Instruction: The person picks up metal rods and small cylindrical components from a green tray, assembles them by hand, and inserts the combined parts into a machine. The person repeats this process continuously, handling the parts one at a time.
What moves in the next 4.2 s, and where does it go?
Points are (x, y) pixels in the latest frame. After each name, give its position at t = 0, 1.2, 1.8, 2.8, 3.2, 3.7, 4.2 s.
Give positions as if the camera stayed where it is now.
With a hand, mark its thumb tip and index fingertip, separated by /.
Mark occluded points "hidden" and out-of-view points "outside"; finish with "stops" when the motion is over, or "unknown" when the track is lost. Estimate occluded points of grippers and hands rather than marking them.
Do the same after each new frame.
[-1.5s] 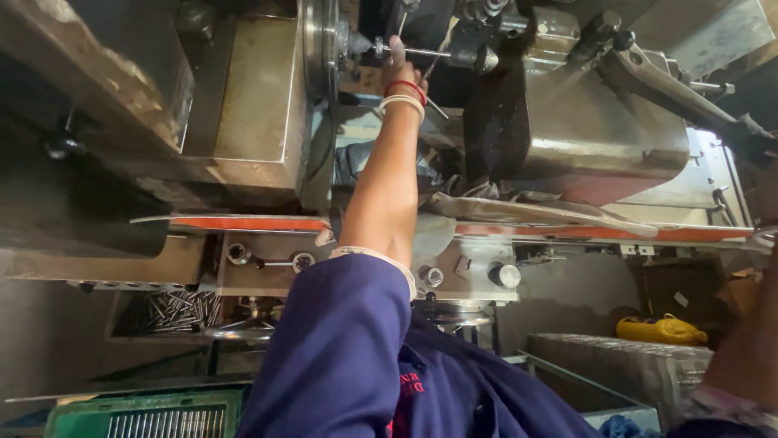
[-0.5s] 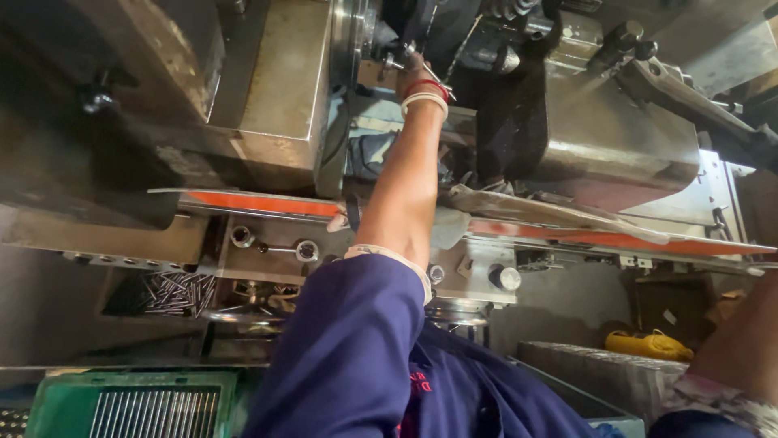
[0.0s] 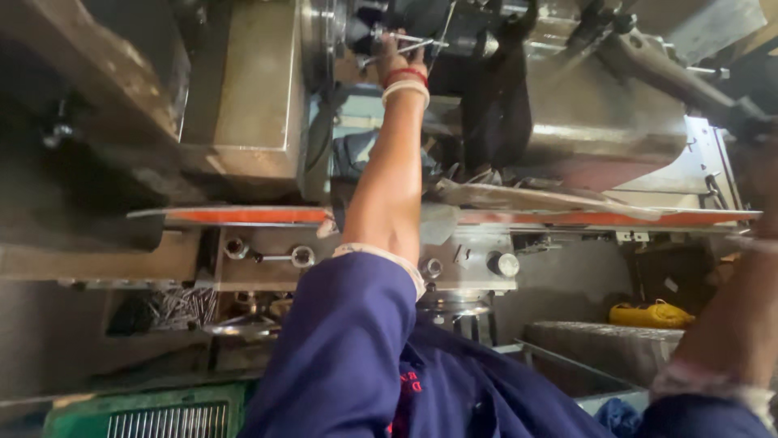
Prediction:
thin steel rod: (407, 49) hidden (272, 421) outside (273, 431) (253, 428) (267, 437)
round steel clamp collar: (365, 62) hidden (264, 376) (277, 397) (264, 384) (227, 388) (267, 392)
small flat metal snap gauge: (462, 255) (459, 261) (299, 399) (301, 399) (291, 408) (322, 414) (307, 402)
right hand: (751, 146)/(763, 137) (459, 276)/(459, 266) (326, 399)/(299, 398) (297, 420)/(298, 410) (300, 435)/(274, 428) outside/(295, 431) outside/(288, 434)

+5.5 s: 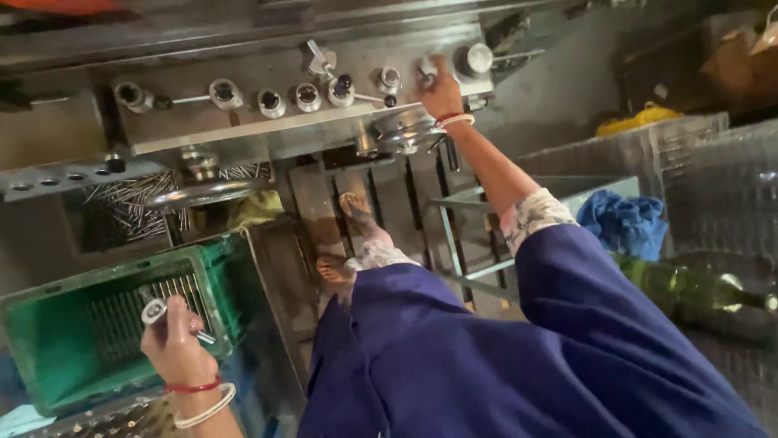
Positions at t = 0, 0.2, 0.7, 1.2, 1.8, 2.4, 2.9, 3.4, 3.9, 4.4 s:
thin steel rod: (187, 328) (196, 329) (213, 353) (216, 351) (210, 333) (131, 361) outside (125, 437) (154, 433) outside
round steel clamp collar: (154, 313) (154, 316) (173, 341) (172, 339) (165, 321) (138, 372) outside outside (85, 433) outside
chrome feed handwheel: (413, 129) (413, 129) (423, 134) (421, 135) (421, 130) (428, 148) stops
left hand: (172, 303)/(179, 311) (172, 303)/(182, 312) (189, 328)/(198, 335) (189, 328)/(196, 339) (183, 312)/(192, 322) (158, 350)/(142, 369) outside (45, 430)/(80, 427) (54, 418)/(90, 404) outside
right hand: (418, 90)/(428, 68) (411, 140)/(406, 137) (393, 150)/(397, 156) (397, 151)/(401, 149) (413, 157)/(403, 147) (305, 210)/(300, 175) (184, 213)/(183, 202) (86, 397)/(126, 392) (93, 432)/(109, 409) outside/(100, 437)

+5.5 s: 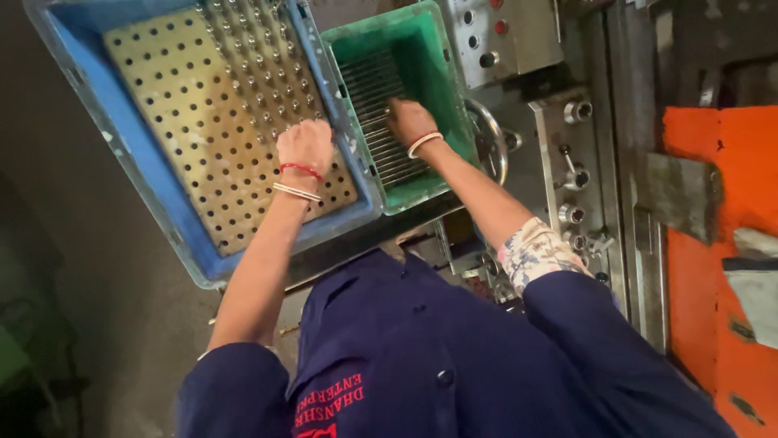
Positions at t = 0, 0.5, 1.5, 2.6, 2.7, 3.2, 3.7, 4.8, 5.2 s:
thin steel rod: hidden hidden (453, 187) (413, 227) (421, 224) (433, 200) (292, 186) outside outside
round steel clamp collar: hidden (287, 153) (415, 149) (473, 187) (482, 188) (459, 148) (274, 150) outside outside
chrome feed handwheel: (515, 313) (515, 313) (515, 313) (515, 313) (515, 313) (523, 323) (533, 335) (560, 356) (560, 356)
left hand: (323, 131)/(319, 137) (311, 141)/(290, 156) (414, 129)/(425, 137) (490, 174)/(475, 196) (503, 177)/(486, 197) (458, 125)/(458, 140) (269, 132)/(275, 134) outside outside
right hand: (391, 118)/(389, 110) (396, 109)/(391, 98) (470, 204)/(486, 208) (499, 237)/(498, 229) (492, 238)/(493, 246) (524, 232)/(533, 258) (522, 359)/(521, 369) outside outside

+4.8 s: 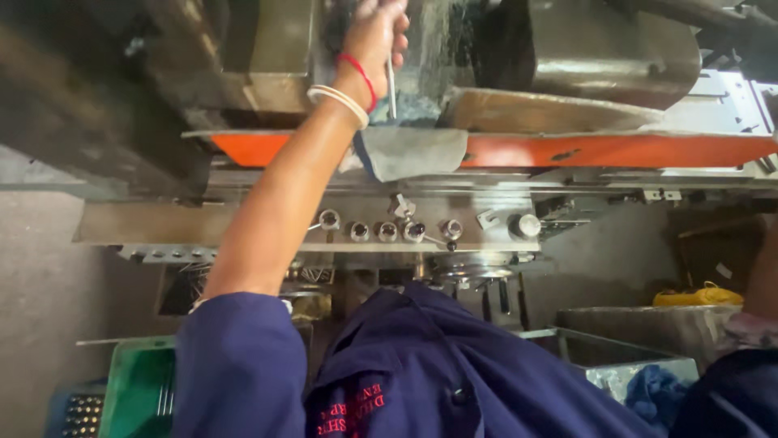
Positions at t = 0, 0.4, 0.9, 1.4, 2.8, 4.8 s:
thin steel rod: hidden hidden outside outside (408, 15) hidden
thin steel rod: (390, 79) (416, 81) (425, 70) (428, 56) (426, 34) hidden
round steel clamp collar: (379, 7) (411, 59) hidden hidden hidden hidden
long dark tailstock lever: (693, 12) (687, 1) (678, 8) (680, 16) (661, 8) hidden
left hand: (395, 5)/(396, 12) (427, 61)/(427, 60) outside/(426, 9) outside outside (303, 43)/(303, 44)
right hand: (712, 128)/(713, 125) (714, 87)/(715, 87) (732, 51)/(731, 56) (748, 44)/(761, 44) (722, 52)/(727, 50) (324, 236)/(301, 215)

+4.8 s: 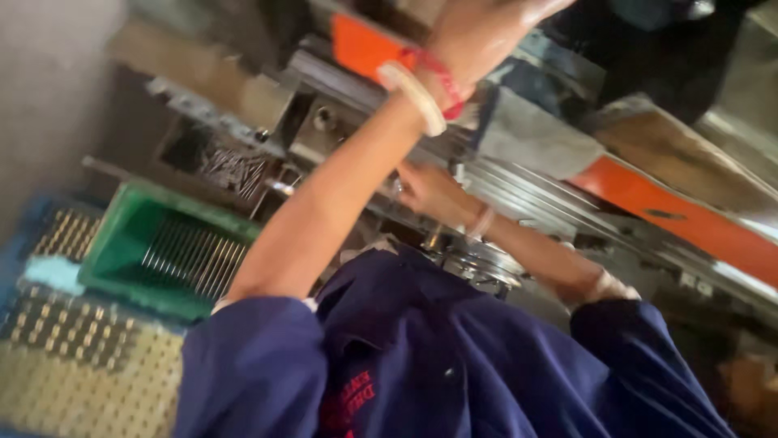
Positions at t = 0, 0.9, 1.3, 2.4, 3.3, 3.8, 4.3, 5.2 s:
thin steel rod: hidden (211, 234) (210, 282) hidden hidden hidden hidden hidden
thin steel rod: hidden hidden hidden hidden (225, 245) (292, 223) (318, 208) (284, 266)
round steel clamp collar: hidden (196, 212) (183, 231) (90, 398) (148, 289) (263, 219) (297, 189) (301, 211)
left hand: outside (199, 186)/(213, 201) (197, 216)/(207, 229) (83, 375)/(99, 393) (154, 285)/(159, 290) (253, 198)/(270, 206) (293, 176)/(294, 174) (316, 198)/(306, 221)
right hand: (404, 188)/(394, 157) (236, 192)/(247, 210) (201, 238)/(221, 238) (205, 218)/(205, 219) (232, 262)/(228, 246) (316, 233)/(324, 226) (328, 243)/(340, 227) (343, 234)/(334, 223)

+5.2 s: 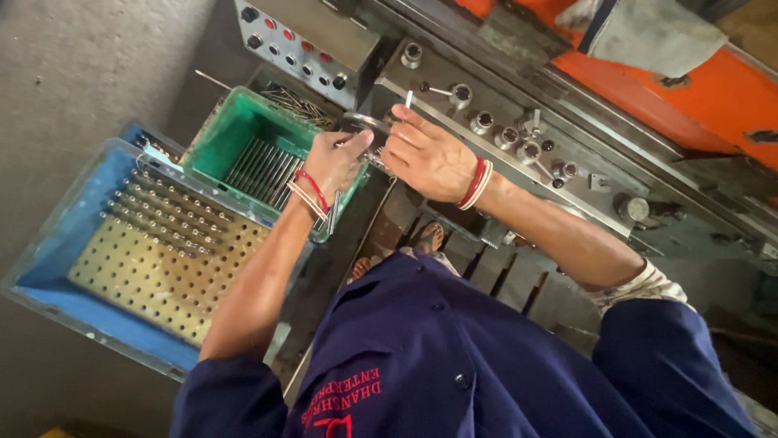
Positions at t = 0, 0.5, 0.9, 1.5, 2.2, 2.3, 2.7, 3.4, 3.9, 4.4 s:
thin steel rod: (337, 201) (343, 190) (332, 161) (342, 93) outside outside (713, 0) outside outside outside
round steel clamp collar: (356, 142) (362, 137) (320, 119) (323, 46) outside outside hidden hidden hidden hidden
left hand: (370, 134)/(359, 157) (386, 124)/(380, 146) (313, 102)/(327, 111) (319, 28)/(316, 30) outside outside outside outside outside outside
right hand: (398, 164)/(389, 152) (385, 182)/(425, 185) (439, 172)/(467, 185) (691, 252)/(695, 251) outside outside outside outside outside outside

